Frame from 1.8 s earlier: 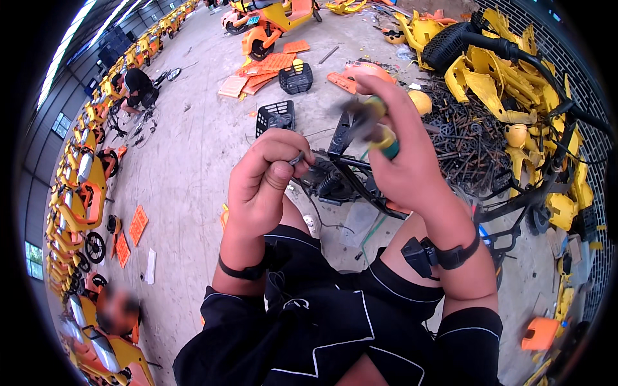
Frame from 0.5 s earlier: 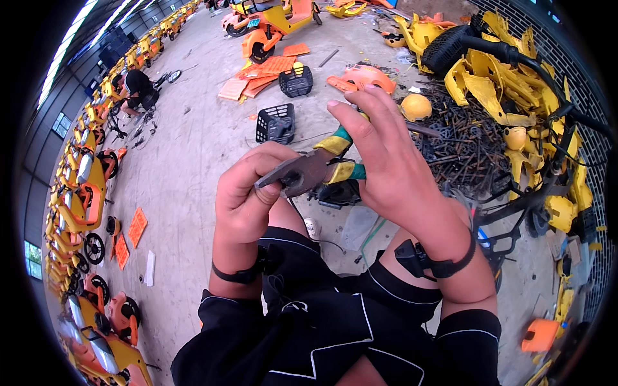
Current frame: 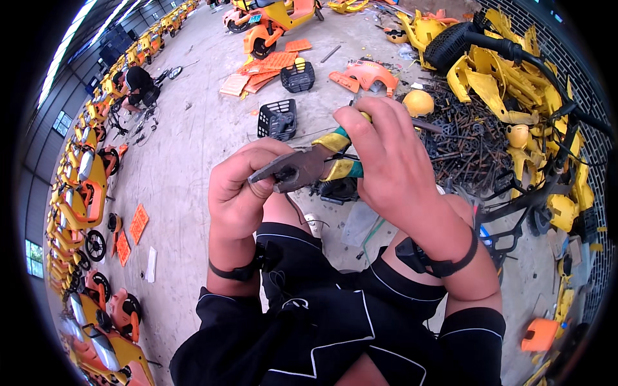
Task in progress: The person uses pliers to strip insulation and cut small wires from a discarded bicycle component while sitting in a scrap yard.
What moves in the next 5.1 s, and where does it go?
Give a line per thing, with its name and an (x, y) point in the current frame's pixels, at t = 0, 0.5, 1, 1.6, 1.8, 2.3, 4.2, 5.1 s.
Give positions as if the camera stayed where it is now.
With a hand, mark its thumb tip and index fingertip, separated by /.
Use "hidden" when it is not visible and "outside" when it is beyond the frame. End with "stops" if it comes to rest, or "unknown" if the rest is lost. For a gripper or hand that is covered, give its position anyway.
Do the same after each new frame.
pliers with green and yellow handles: (328, 157) (331, 158) (378, 94) (345, 153) (339, 153) (341, 150) (408, 93) (390, 106)
thin black cable: (289, 198) (299, 197) (297, 183) (312, 171) (312, 172) (318, 190) (310, 181) (334, 189)
left hand: (274, 178)/(285, 175) (271, 173)/(288, 169) (274, 163)/(294, 162) (282, 156)/(303, 153) (282, 156)/(304, 154) (279, 170)/(296, 158) (281, 168)/(297, 174) (322, 159)/(322, 165)
right hand: (363, 146)/(343, 112) (366, 148)/(354, 121) (375, 142)/(353, 125) (361, 170)/(335, 116) (353, 187)/(328, 130) (380, 155)/(346, 104) (385, 110)/(380, 109) (384, 150)/(363, 120)

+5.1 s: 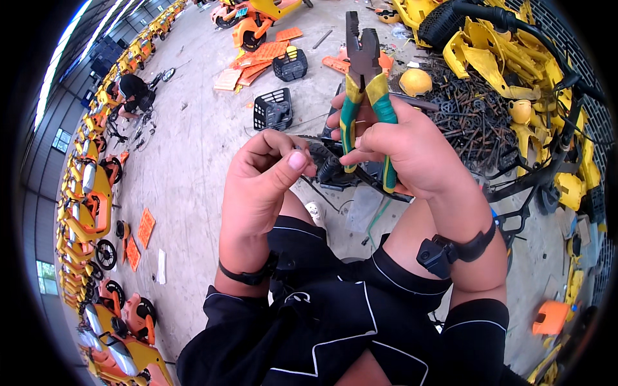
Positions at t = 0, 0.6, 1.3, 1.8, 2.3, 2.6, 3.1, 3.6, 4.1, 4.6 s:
pliers with green and yellow handles: (365, 85) (346, 107) (341, 116) (341, 117) (358, 90) (356, 95) (334, 135) (332, 142) (332, 147) (333, 149)
thin black cable: (309, 182) (313, 182) (312, 183) (308, 182) (304, 187) (308, 186) (317, 191) (312, 191) (305, 194) (318, 191)
left hand: (292, 152)/(294, 157) (285, 177)/(293, 167) (281, 171)/(295, 162) (274, 158)/(299, 161) (293, 161)/(302, 166) (300, 164)/(305, 161) (280, 172)/(291, 150) (274, 179)/(289, 157) (273, 182)/(292, 160) (275, 185)/(290, 165)
right hand: (361, 135)/(338, 104) (347, 158)/(324, 135) (350, 164)/(321, 144) (348, 169)/(320, 141) (394, 116)/(377, 59) (398, 111)/(374, 53) (375, 136)/(339, 91) (374, 139)/(335, 93) (370, 133)/(344, 98) (384, 145)/(340, 95)

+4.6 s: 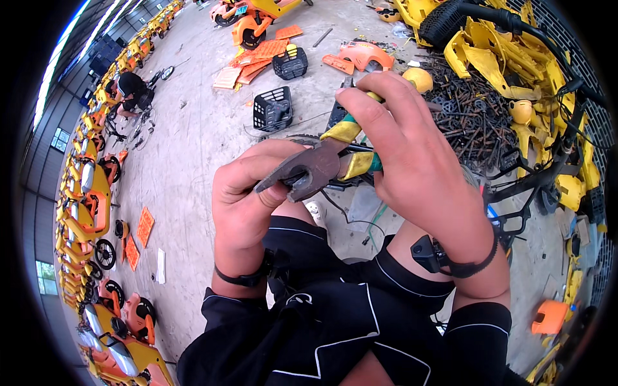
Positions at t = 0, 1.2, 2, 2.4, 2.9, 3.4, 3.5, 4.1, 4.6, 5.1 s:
pliers with green and yellow handles: (341, 152) (329, 149) (322, 156) (323, 161) (393, 84) (377, 97) (381, 95) (371, 110) (366, 128) (356, 148)
thin black cable: (326, 197) (312, 197) (299, 202) (303, 202) (307, 185) (319, 184) (320, 184) (324, 195) (320, 189) (328, 209)
left hand: (282, 191)/(297, 169) (269, 188)/(288, 166) (258, 194)/(276, 167) (260, 200)/(274, 166) (273, 171)/(293, 162) (294, 175)/(310, 165) (300, 179)/(313, 166) (314, 187)/(320, 163) (295, 181)/(312, 164) (289, 190)/(306, 167)
right hand: (392, 148)/(350, 97) (365, 138)/(345, 99) (358, 141)/(339, 105) (347, 153)/(339, 124) (362, 106)/(364, 101) (358, 124)/(346, 124) (363, 134)/(349, 126) (366, 155)/(343, 130) (376, 155)/(354, 108) (393, 129)/(362, 82)

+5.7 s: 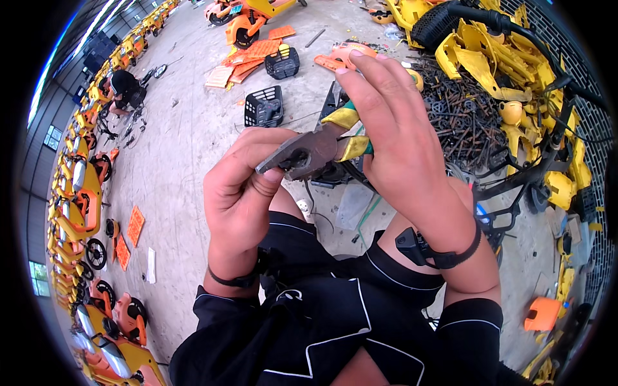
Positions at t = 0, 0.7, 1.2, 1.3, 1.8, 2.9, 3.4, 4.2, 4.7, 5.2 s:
pliers with green and yellow handles: (340, 137) (325, 143) (323, 142) (325, 143) (331, 139) (328, 144) (343, 125) (344, 118) (331, 130) (322, 137)
thin black cable: (307, 188) (304, 188) (302, 185) (304, 185) (311, 183) (306, 179) (284, 175) (306, 166) (302, 175) (290, 185)
left hand: (285, 168)/(292, 156) (268, 169)/(279, 156) (266, 169)/(278, 157) (267, 169)/(280, 157) (273, 168)/(285, 150) (266, 165)/(282, 146) (260, 160)/(275, 146) (284, 153)/(295, 142) (268, 163)/(277, 133) (262, 168)/(276, 146)
right hand: (374, 121)/(345, 76) (359, 135)/(326, 86) (356, 132)/(337, 93) (356, 133)/(338, 95) (366, 132)/(345, 91) (360, 128)/(352, 106) (350, 135)/(352, 109) (347, 140)/(336, 98) (365, 123)/(344, 81) (352, 125)/(340, 91)

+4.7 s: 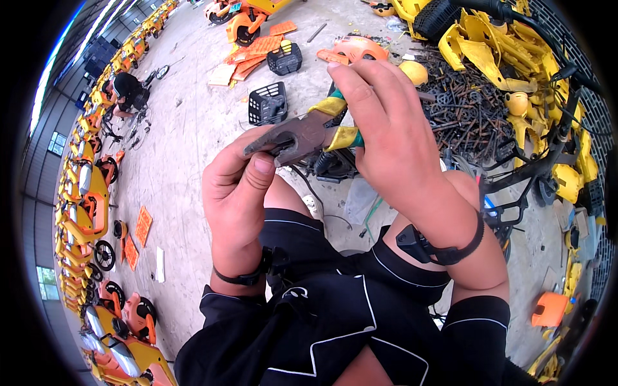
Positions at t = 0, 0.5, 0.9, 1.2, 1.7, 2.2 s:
pliers with green and yellow handles: (328, 125) (319, 134) (319, 140) (322, 145) (371, 85) (347, 125)
thin black cable: (299, 174) (287, 185) (289, 187) (277, 188) (277, 171) (316, 153)
left hand: (264, 162)/(272, 131) (257, 168)/(272, 144) (253, 175)/(270, 154) (254, 175)/(268, 158) (254, 157)/(271, 150) (294, 142)/(305, 136)
right hand: (364, 117)/(339, 75) (351, 120)/(336, 85) (348, 123)/(337, 96) (352, 126)/(347, 107) (344, 109)/(349, 104) (317, 150)/(317, 114)

